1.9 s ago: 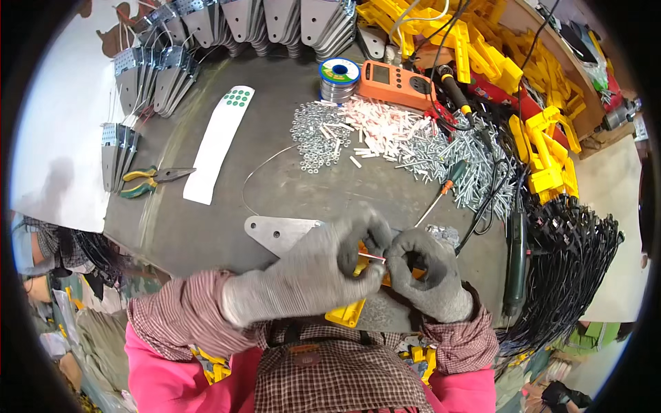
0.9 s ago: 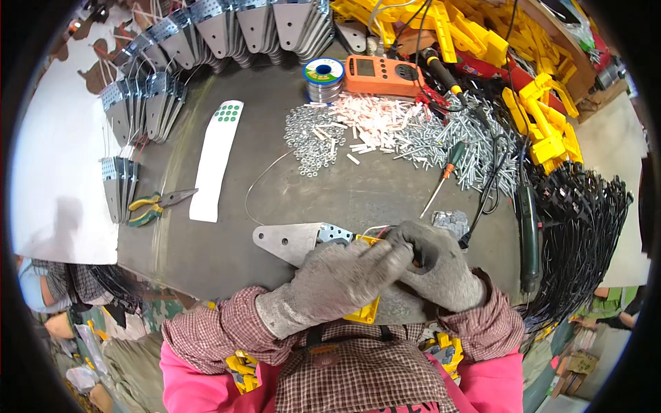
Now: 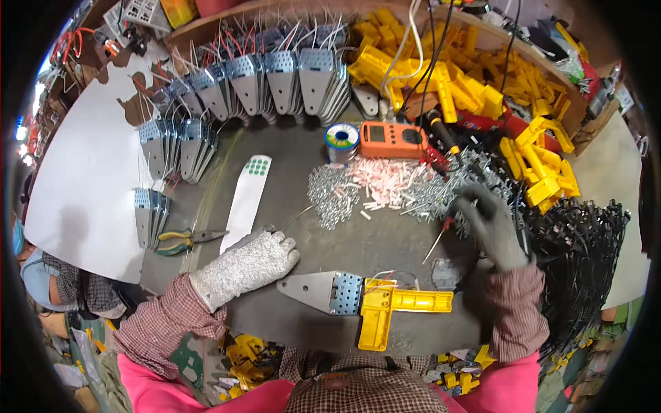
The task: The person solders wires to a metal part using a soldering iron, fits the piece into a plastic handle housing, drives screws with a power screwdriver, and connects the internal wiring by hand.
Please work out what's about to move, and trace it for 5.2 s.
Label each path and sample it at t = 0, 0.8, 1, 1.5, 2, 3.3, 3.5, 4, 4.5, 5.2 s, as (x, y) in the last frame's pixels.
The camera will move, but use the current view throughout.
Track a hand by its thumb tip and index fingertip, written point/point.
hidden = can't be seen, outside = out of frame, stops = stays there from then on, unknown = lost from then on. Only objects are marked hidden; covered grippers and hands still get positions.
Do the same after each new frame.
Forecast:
yellow handle housing with metal heating plate and wires: (372, 296) (372, 296) (372, 296) (372, 296) (372, 296) (372, 296) (372, 296) (372, 296) (372, 296) (395, 303)
black and yellow soldering iron: (441, 131) (456, 206) (451, 209) (449, 208) (451, 208) (455, 215) (465, 206) (462, 140) (445, 133) (445, 133)
thin strand of solder wire: (294, 217) (386, 259) (392, 266) (390, 271) (390, 272) (406, 277) hidden hidden hidden (317, 270)
left hand: (279, 264)/(284, 255) (376, 259)/(390, 242) (381, 265)/(395, 245) (383, 269)/(398, 245) (376, 264)/(393, 243) (391, 283)/(406, 258) (372, 283)/(393, 255) (431, 296)/(430, 263) (431, 292)/(433, 279) (389, 305)/(386, 285)
right hand: (460, 208)/(461, 192) (473, 176)/(462, 183) (466, 180)/(455, 188) (466, 178)/(454, 186) (467, 178)/(456, 186) (470, 179)/(459, 187) (479, 170)/(469, 182) (459, 151)/(461, 136) (437, 278)/(434, 257) (423, 291)/(418, 288)

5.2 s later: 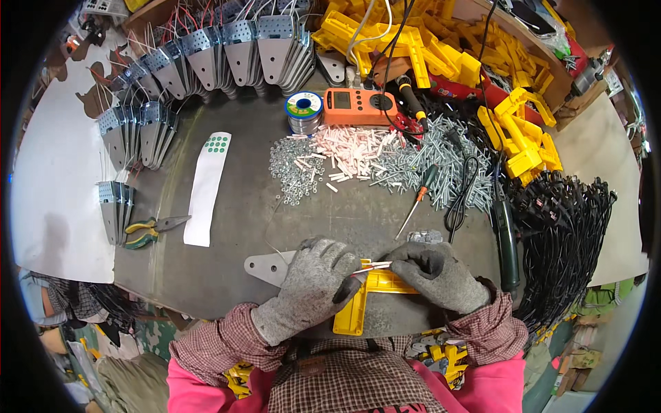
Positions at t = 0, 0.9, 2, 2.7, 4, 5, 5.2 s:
yellow handle housing with metal heating plate and wires: (364, 284) (368, 288) (348, 277) (352, 248) (366, 259) (345, 257) (341, 255)
green and orange hand screwdriver: (420, 195) (420, 195) hidden (432, 247) (428, 161) stops
left hand: (360, 284)/(355, 262) (362, 285)/(361, 265) (340, 305)/(351, 292) (354, 299)/(359, 272) (378, 284)/(372, 233) (340, 290)/(356, 270) (345, 291)/(357, 270)
right hand: (396, 268)/(390, 263) (386, 268)/(387, 275) (422, 201)/(417, 184) (403, 260)/(413, 247) (437, 263)/(439, 243) (403, 272)/(394, 258) (370, 268)/(356, 251)

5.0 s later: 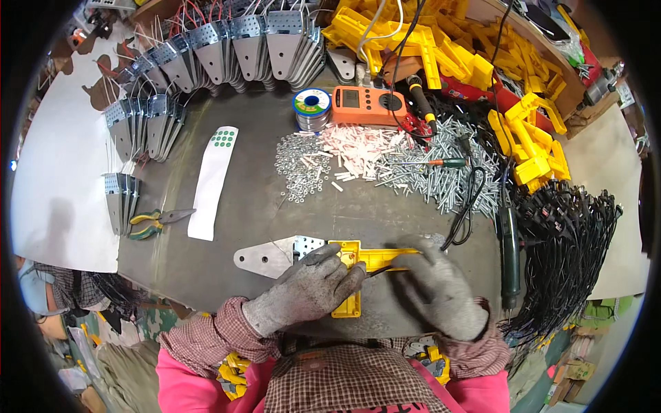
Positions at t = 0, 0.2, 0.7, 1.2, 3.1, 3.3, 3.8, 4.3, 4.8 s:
yellow handle housing with metal heating plate and wires: (349, 256) (346, 254) (343, 260) (342, 255) (335, 252) (335, 252) (335, 254) (349, 254) (334, 256)
yellow plastic handle cover: hidden hidden hidden hidden hidden (506, 57) (501, 52) (486, 262) (367, 263)
left hand: (342, 290)/(359, 271) (346, 291)/(359, 271) (341, 316)/(349, 282) (347, 314)/(350, 285) (331, 310)/(341, 281) (343, 311)/(346, 281) (350, 317)/(348, 286) (355, 320)/(354, 286) (342, 319)/(349, 295)
right hand: (405, 276)/(398, 261) (373, 270)/(360, 252) (374, 274)/(357, 254) (371, 274)/(355, 259) (480, 58)/(492, 60) (495, 74)/(504, 71) (508, 64)/(524, 67) (455, 232)/(456, 219) (383, 261)/(386, 231)

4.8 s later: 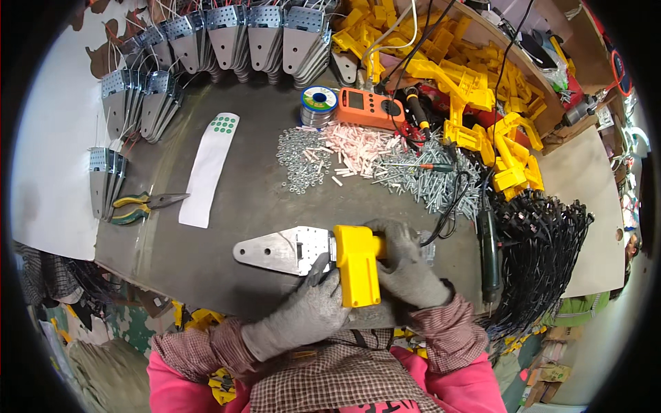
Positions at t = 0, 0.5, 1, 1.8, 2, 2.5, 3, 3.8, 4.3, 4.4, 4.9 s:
left hand: (335, 311)/(341, 287) (327, 299)/(358, 251) (434, 238)/(462, 188) (383, 162)/(381, 158) (373, 157)/(378, 150) (377, 146)/(380, 141) (366, 143)/(366, 133) (387, 160)/(391, 154) (323, 318)/(337, 301) (323, 320)/(340, 302) (382, 185)/(388, 168)
right hand: (377, 252)/(380, 224) (373, 230)/(375, 227) (389, 219)/(377, 220) (399, 185)/(404, 176) (395, 172)/(399, 162) (398, 165)/(406, 155) (404, 164)/(406, 151) (391, 270)/(393, 258) (365, 310)/(363, 300) (366, 311)/(364, 301) (404, 184)/(405, 165)

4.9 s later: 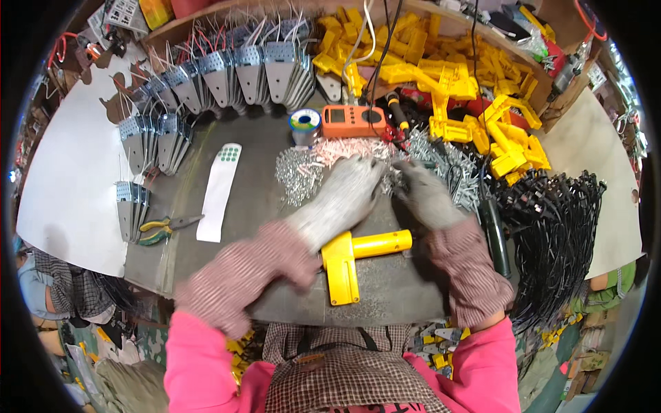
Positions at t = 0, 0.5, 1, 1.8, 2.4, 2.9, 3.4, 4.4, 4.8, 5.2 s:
left hand: (369, 194)/(372, 178) (372, 165)/(376, 157) (383, 240)/(390, 226) (376, 235)/(389, 213) (339, 232)/(344, 228) (351, 232)/(354, 218) (368, 198)/(366, 182) (363, 221)/(372, 211) (358, 237)/(376, 222) (350, 243)/(367, 229)
right hand: (393, 190)/(391, 172) (399, 171)/(398, 161) (395, 260)/(396, 251) (394, 265)/(394, 254) (388, 263)/(386, 242) (388, 265)/(390, 237) (444, 222)/(449, 215) (372, 274)/(365, 260) (372, 275)/(363, 258) (373, 275)/(362, 255)

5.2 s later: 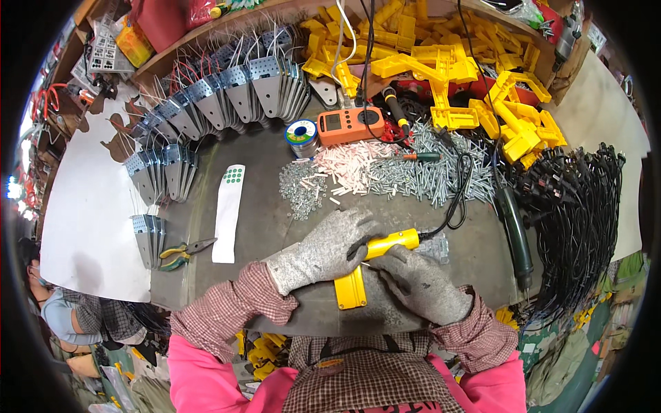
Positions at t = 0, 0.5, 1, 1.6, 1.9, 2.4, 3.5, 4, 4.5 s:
yellow handle housing with metal heating plate and wires: (324, 264) (318, 254) (313, 246) (318, 245) (317, 245) (319, 242) (308, 256) (314, 255) (255, 274)
yellow plastic handle cover: (353, 276) (357, 268) (362, 292) (403, 241) (400, 242) (399, 243) (391, 246) (397, 247) (361, 266)
dark green power screwdriver: (514, 235) (514, 235) (547, 190) (491, 240) (492, 213) (489, 216) (388, 315) (440, 314) (445, 252)
left hand: (364, 249)/(380, 233) (364, 250)/(361, 238) (384, 265)/(406, 226) (397, 268)/(404, 236) (394, 267)/(400, 233) (399, 261)/(398, 241) (407, 256)/(403, 244) (408, 253)/(400, 243) (377, 275)/(371, 237)
right hand: (389, 280)/(376, 261) (418, 256)/(424, 231) (548, 207)/(521, 174) (477, 250)/(426, 231) (500, 250)/(453, 191) (476, 270)/(432, 193) (384, 391)/(344, 334) (398, 331)/(374, 326) (453, 286)/(379, 234)

